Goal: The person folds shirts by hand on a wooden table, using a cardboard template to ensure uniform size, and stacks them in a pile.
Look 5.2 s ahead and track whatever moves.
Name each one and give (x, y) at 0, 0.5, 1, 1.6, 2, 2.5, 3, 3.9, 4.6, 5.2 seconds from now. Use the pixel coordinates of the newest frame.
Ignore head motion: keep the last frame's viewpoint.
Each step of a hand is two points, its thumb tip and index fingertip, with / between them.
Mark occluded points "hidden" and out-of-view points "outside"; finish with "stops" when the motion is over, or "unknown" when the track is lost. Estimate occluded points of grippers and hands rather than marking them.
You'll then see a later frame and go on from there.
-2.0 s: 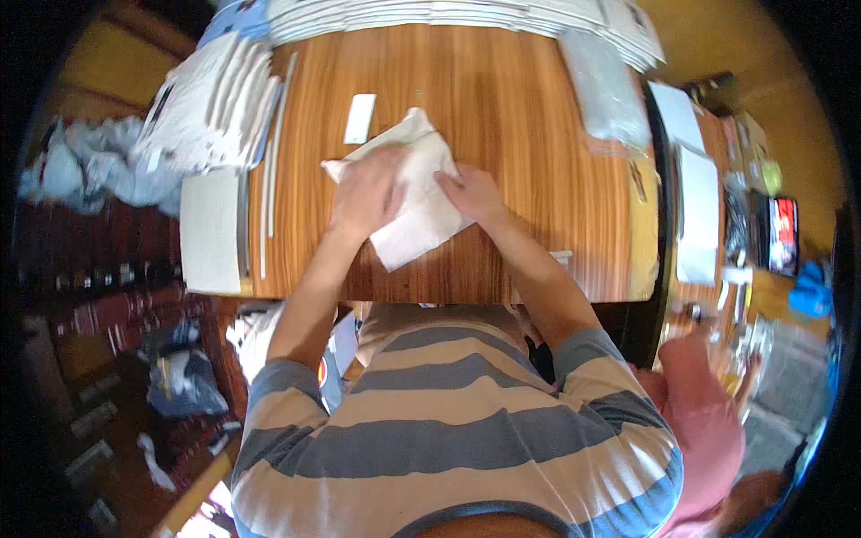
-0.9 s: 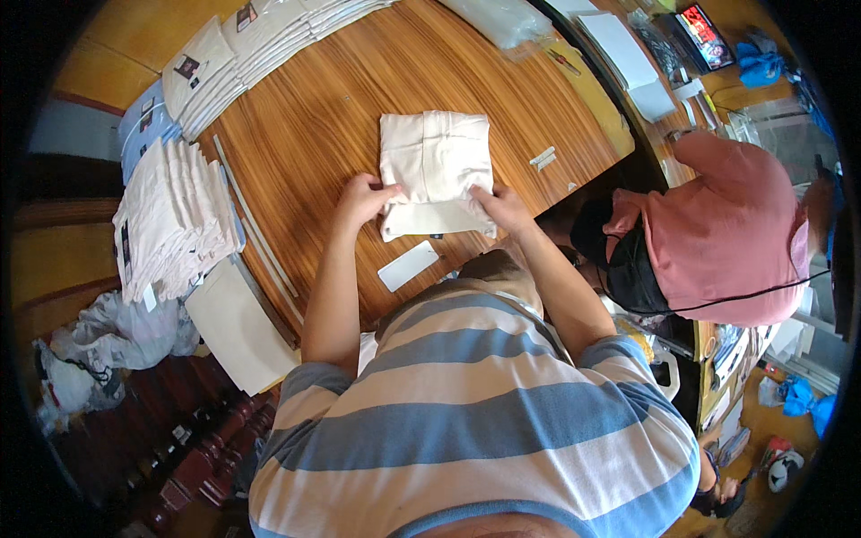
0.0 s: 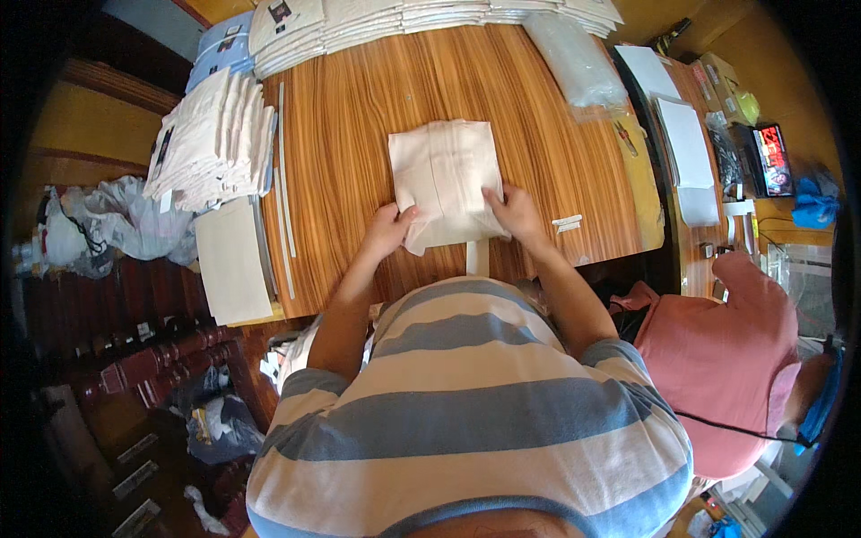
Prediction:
folded cream shirt: (447, 183) (451, 213) (455, 213) (454, 223) (453, 224) (454, 225) (453, 219) (456, 228) stops
small thread snips: (626, 137) (626, 137) (626, 137) (626, 137) (626, 137) (626, 137) (626, 137) (621, 138) (461, 169) (567, 158)
left hand: (413, 203)/(409, 211) (413, 251)/(411, 264) (417, 272)/(415, 269) (411, 298)/(411, 293) (412, 299)/(412, 295) (413, 290)/(407, 287) (474, 261)/(468, 215) (453, 172)/(442, 165) (432, 163)/(424, 165) (442, 250)/(440, 219)
right hand: (485, 184)/(495, 190) (502, 235)/(509, 250) (508, 257)/(516, 251) (517, 275)/(520, 270) (519, 279)/(522, 273) (520, 285)/(520, 280) (483, 237)/(489, 211) (609, 135)/(622, 134) (459, 179)/(467, 162) (481, 184)/(486, 158)

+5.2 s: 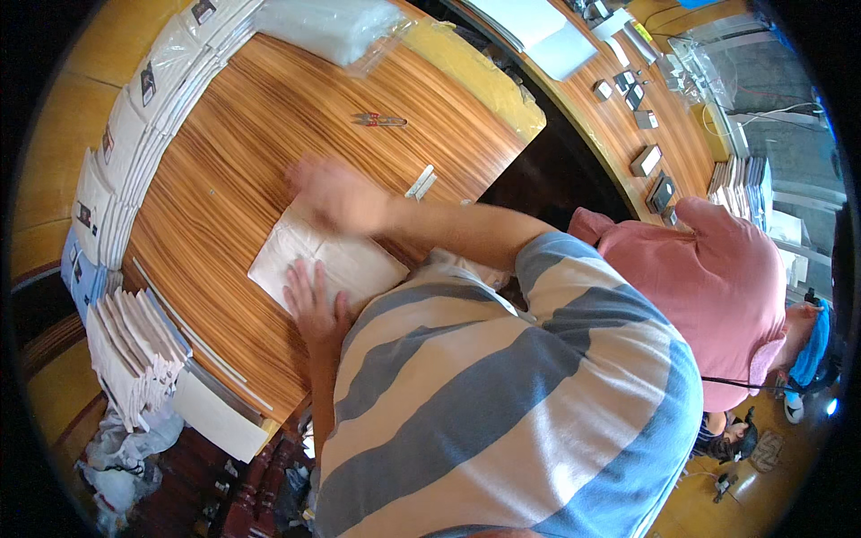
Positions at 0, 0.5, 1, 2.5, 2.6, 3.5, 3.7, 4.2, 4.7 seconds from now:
folded cream shirt: (330, 265) (319, 267) (330, 268) (315, 254) (315, 255) (92, 367) (116, 352) (111, 349) (108, 335)
left hand: (335, 294)/(313, 271) (344, 330)/(336, 309) (347, 338)/(343, 321) (260, 267)/(258, 280) (258, 267)/(257, 280) (68, 393)/(77, 398) (101, 367)/(111, 375) stops
right hand: (319, 216)/(305, 189) (383, 288)/(348, 281) (411, 294)/(385, 297) (355, 234)/(370, 232) (354, 233)/(369, 232) (74, 336)/(86, 316) (107, 329)/(121, 316) (98, 305)/(127, 293) (164, 265)/(176, 251)

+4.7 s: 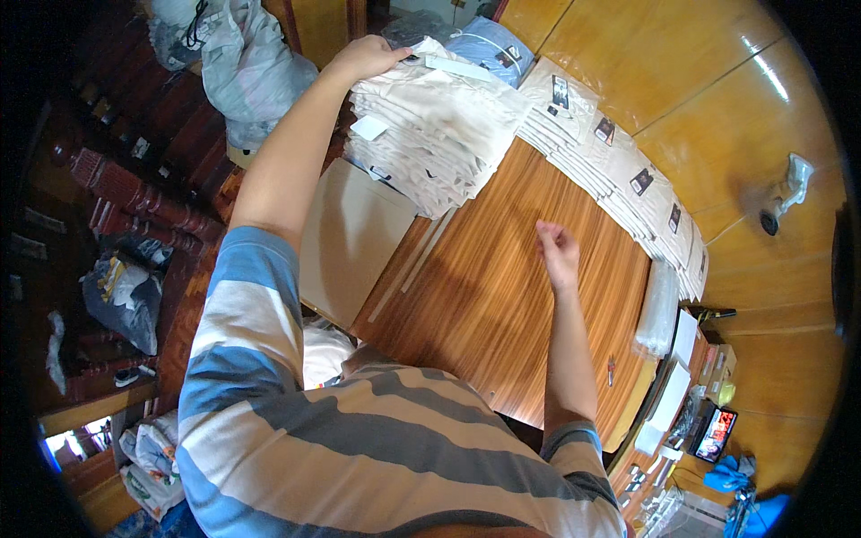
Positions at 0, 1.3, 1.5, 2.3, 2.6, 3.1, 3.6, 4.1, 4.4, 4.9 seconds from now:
folded cream shirt: (451, 91) (409, 91) (409, 86) (410, 82) (404, 82) (410, 78) (437, 58) (443, 59) (455, 79) (455, 79)
stack of folded cream shirts: (430, 141) (430, 141) (430, 141) (417, 139) (416, 137) (418, 131) (443, 108) (447, 104) (440, 105) (432, 127)
left hand: (414, 57)/(388, 61) (400, 156)/(370, 155) (414, 163)/(373, 154) (393, 158)/(402, 158) (388, 149)/(384, 166) (393, 134)/(380, 159) (419, 111)/(402, 143) (413, 116)/(415, 123) (413, 125)/(405, 135) (404, 371)/(413, 370)
right hand: (541, 219)/(543, 228) (415, 111)/(438, 71) (421, 100)/(445, 65) (430, 100)/(450, 73) (427, 101)/(444, 73) (433, 96)/(450, 68) (458, 74)/(468, 52) (464, 76)/(477, 51) (500, 81)/(512, 63) (452, 375)/(452, 371)

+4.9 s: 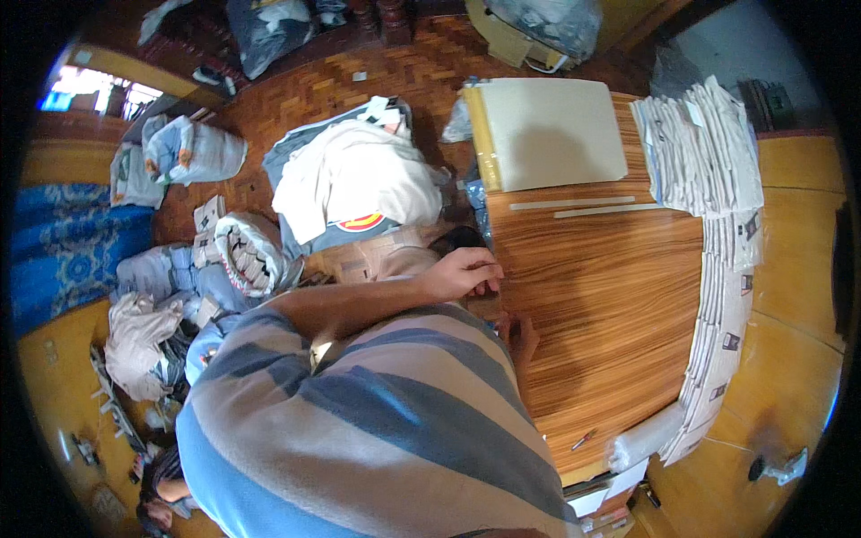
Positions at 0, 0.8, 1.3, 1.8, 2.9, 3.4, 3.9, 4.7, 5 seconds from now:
cream T-shirt with hang tags: (357, 178) (367, 184) (334, 162) (217, 237) (246, 120) (432, 356) (754, 444) (595, 362) (538, 496)
left hand: (497, 271)/(499, 279) (273, 299)/(267, 292) (263, 236)/(254, 210) (159, 258)/(150, 250) (128, 174)/(130, 155) (235, 78)/(254, 32) unknown
right hand: (504, 316)/(505, 314) (453, 197)/(458, 197) (364, 160)/(364, 155) (227, 273)/(240, 259) (363, 58)/(343, 37) outside unknown

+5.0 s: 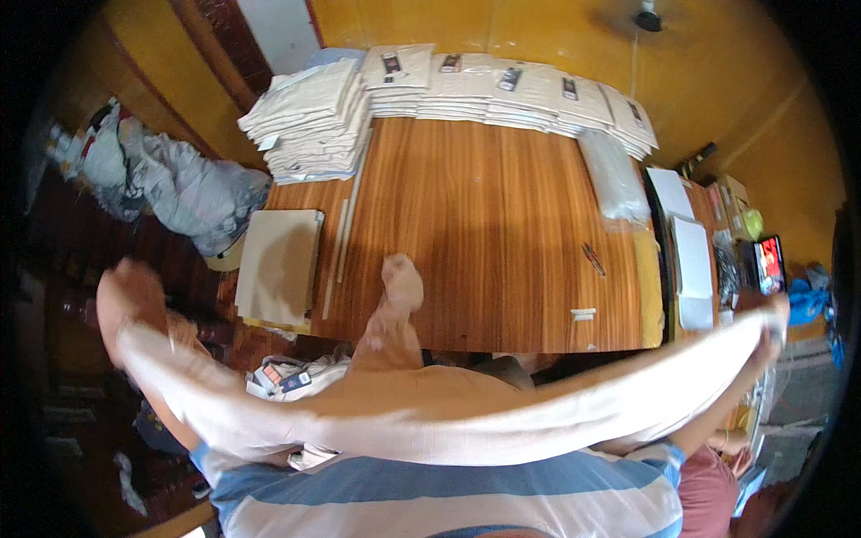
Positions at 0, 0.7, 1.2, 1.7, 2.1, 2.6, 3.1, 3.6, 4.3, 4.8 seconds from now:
small thread snips: (593, 260) (593, 260) (593, 260) (594, 262) (622, 258) stops
cream T-shirt with hang tags: (437, 410) (521, 113) (450, 248) (471, 260) (475, 270) (484, 268) (489, 248) (466, 229) (442, 247) (414, 248)
left hand: (216, 319)/(217, 292) (247, 197)/(256, 154) (361, 368)/(353, 327) (377, 284)/(368, 257) (375, 288)/(370, 258) (402, 268)/(397, 241) (441, 192)/(442, 175) (390, 266)/(385, 243) (383, 295)/(375, 271) (368, 305)/(357, 279)
right hand: (747, 315)/(750, 295) (719, 207)/(708, 211) (583, 331)/(574, 335) (601, 283)/(610, 282) (623, 265)/(628, 264) (585, 212)/(593, 201) (542, 210)/(557, 189) (545, 278)/(548, 251) (558, 321)/(574, 293) (475, 268)/(488, 242)

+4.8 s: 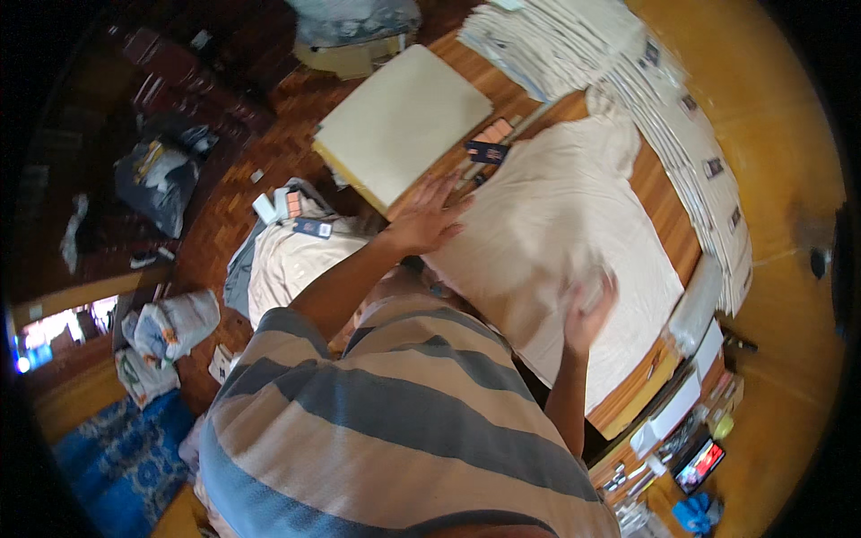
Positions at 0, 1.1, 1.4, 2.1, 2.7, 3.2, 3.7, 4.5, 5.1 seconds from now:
cream T-shirt with hang tags: (552, 242) (552, 242) (552, 242) (552, 242) (552, 242) (552, 242) (552, 242) (550, 274) (574, 306)
pale cardboard template sheet: hidden (583, 334) (581, 334) (590, 317) (523, 236) (520, 232) (507, 235) (502, 221) (502, 221)
left hand: (461, 229)/(470, 195) (551, 250)/(568, 257) (579, 304)/(581, 288) (479, 206)/(500, 177) (445, 231)/(465, 210) (444, 235)/(463, 213) (443, 230)/(460, 211) (407, 281)/(403, 254) (397, 266)/(399, 265)
right hand: (576, 284)/(603, 274) (656, 366)/(652, 369) (599, 364)/(603, 358) (609, 348)/(606, 344) (552, 259)/(553, 257) (550, 253)/(548, 258) (543, 255)/(559, 280) (563, 417)/(568, 412) (590, 426)/(590, 420)

